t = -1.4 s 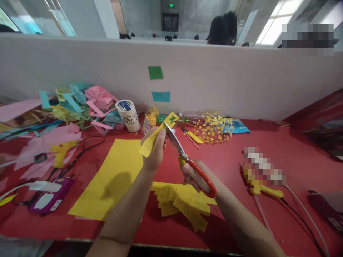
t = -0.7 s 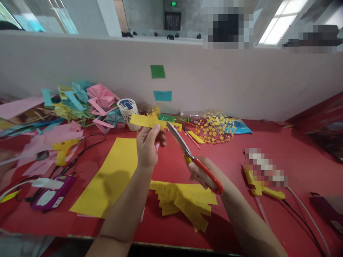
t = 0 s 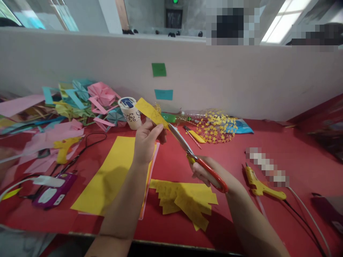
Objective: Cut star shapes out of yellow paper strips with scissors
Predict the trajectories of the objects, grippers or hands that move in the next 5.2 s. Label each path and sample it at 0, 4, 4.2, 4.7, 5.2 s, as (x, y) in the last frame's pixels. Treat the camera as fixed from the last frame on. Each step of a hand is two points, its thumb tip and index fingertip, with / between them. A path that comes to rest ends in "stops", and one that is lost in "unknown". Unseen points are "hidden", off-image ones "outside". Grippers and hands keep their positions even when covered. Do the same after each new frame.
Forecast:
yellow paper strip with star cutouts: (155, 117) (160, 122) stops
left hand: (164, 126)/(163, 130) (165, 135)/(161, 141) stops

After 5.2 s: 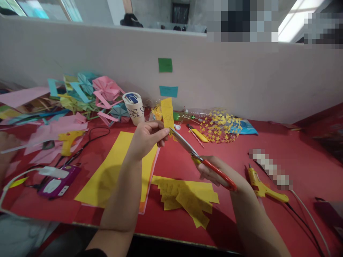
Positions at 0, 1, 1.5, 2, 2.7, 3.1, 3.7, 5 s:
yellow paper strip with star cutouts: (168, 119) (166, 117) (164, 119) (164, 118) (164, 118) (164, 114) (178, 116) (182, 115)
left hand: (170, 131)/(165, 137) (170, 130)/(167, 137) (173, 127)/(172, 135) (173, 128)/(173, 134) (174, 128)/(173, 135) (172, 127)/(169, 135) (171, 127)/(171, 130) (174, 126)/(173, 131)
right hand: (197, 166)/(206, 174) (195, 165)/(204, 172) (191, 165)/(199, 172) (187, 163)/(198, 172) (185, 165)/(196, 172) (186, 168)/(199, 171) (194, 164)/(204, 171) unknown

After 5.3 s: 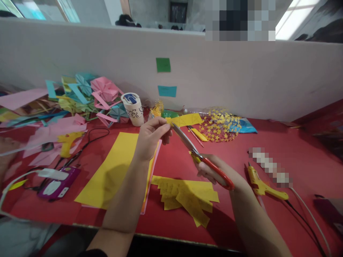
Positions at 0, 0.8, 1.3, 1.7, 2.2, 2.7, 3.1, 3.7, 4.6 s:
yellow paper strip with star cutouts: (182, 121) (182, 114) (183, 115) (184, 116) (184, 119) (184, 123) (183, 125) (182, 124) (177, 114)
left hand: (170, 125)/(168, 129) (172, 125)/(171, 131) (172, 125)/(171, 132) (173, 126)/(171, 132) (170, 129)/(170, 134) (169, 130)/(167, 135) (168, 131)/(166, 135) (167, 129)/(167, 136) (171, 129)/(169, 139)

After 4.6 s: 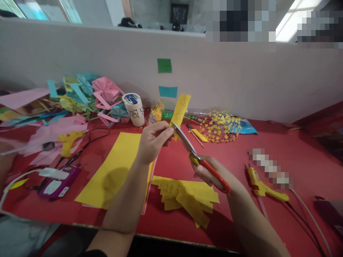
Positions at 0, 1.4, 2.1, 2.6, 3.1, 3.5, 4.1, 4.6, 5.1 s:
yellow paper strip with star cutouts: (179, 114) (181, 116) (176, 127) (176, 130) (173, 124) (169, 118) stops
left hand: (172, 129)/(171, 140) (170, 128)/(171, 136) (167, 128)/(166, 131) (167, 130)/(166, 133) (170, 127)/(169, 130) (169, 127)/(168, 130) (168, 128)/(167, 133) stops

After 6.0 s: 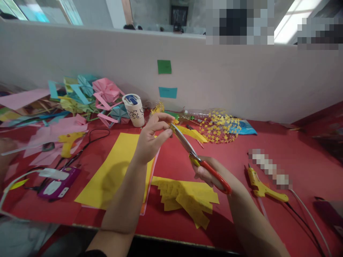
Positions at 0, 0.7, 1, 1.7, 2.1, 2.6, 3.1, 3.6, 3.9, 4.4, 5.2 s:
red-handled scissors: (198, 159) (199, 160) (199, 160) (216, 140) (213, 134) (234, 126) (226, 128) (218, 134) (223, 135) (238, 134) (200, 151)
yellow paper strip with star cutouts: (185, 131) (181, 125) (179, 125) (181, 136) (196, 148) (212, 139) (205, 139) (196, 140) (198, 142) (207, 137) (165, 115)
left hand: (171, 130)/(170, 139) (170, 130)/(168, 140) (170, 130)/(169, 140) (179, 136)/(176, 145) (191, 145)/(185, 151) (188, 154)/(185, 158) (208, 147)/(199, 149) (199, 144)/(195, 145) (198, 146)/(194, 149) (206, 146)/(199, 149) (168, 119)/(167, 125)
right hand: (193, 168)/(202, 173) (187, 169)/(201, 174) (188, 169)/(201, 174) (195, 150)/(203, 153) (199, 147)/(205, 144) (217, 139)/(225, 138) (210, 139)/(221, 139) (201, 143)/(208, 144) (201, 143)/(209, 145) (207, 139)/(216, 145) (191, 161)/(205, 164)

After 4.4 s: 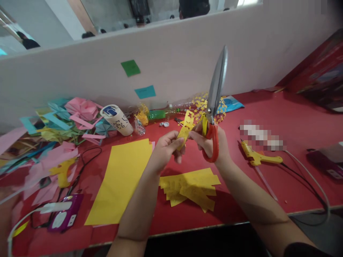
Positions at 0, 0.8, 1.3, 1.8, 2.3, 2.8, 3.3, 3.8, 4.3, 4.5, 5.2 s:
red-handled scissors: (212, 118) (182, 145) (181, 146) (181, 146) (180, 146) (180, 146) (180, 146) (180, 146) (181, 146) (181, 145) (178, 148)
yellow paper strip with star cutouts: (185, 129) (139, 120) (146, 119) (146, 117) (148, 118) (148, 117) (148, 118) (149, 118) (149, 119) (150, 119) (145, 124)
left hand: (187, 138)/(183, 143) (142, 123)/(144, 129) (149, 125)/(149, 132) (149, 125)/(149, 135) (150, 127)/(151, 134) (150, 127)/(151, 135) (150, 126)/(151, 135) (150, 127)/(151, 135) (150, 127)/(151, 135) (149, 127)/(151, 137) (149, 128)/(148, 143)
right hand: (185, 131)/(197, 134) (174, 157)/(191, 155) (173, 158)/(189, 156) (172, 154)/(188, 156) (171, 155)/(188, 157) (170, 155)/(188, 157) (171, 155)/(188, 158) (171, 155)/(189, 157) (171, 155)/(190, 157) (172, 155)/(190, 156) (171, 156)/(187, 160)

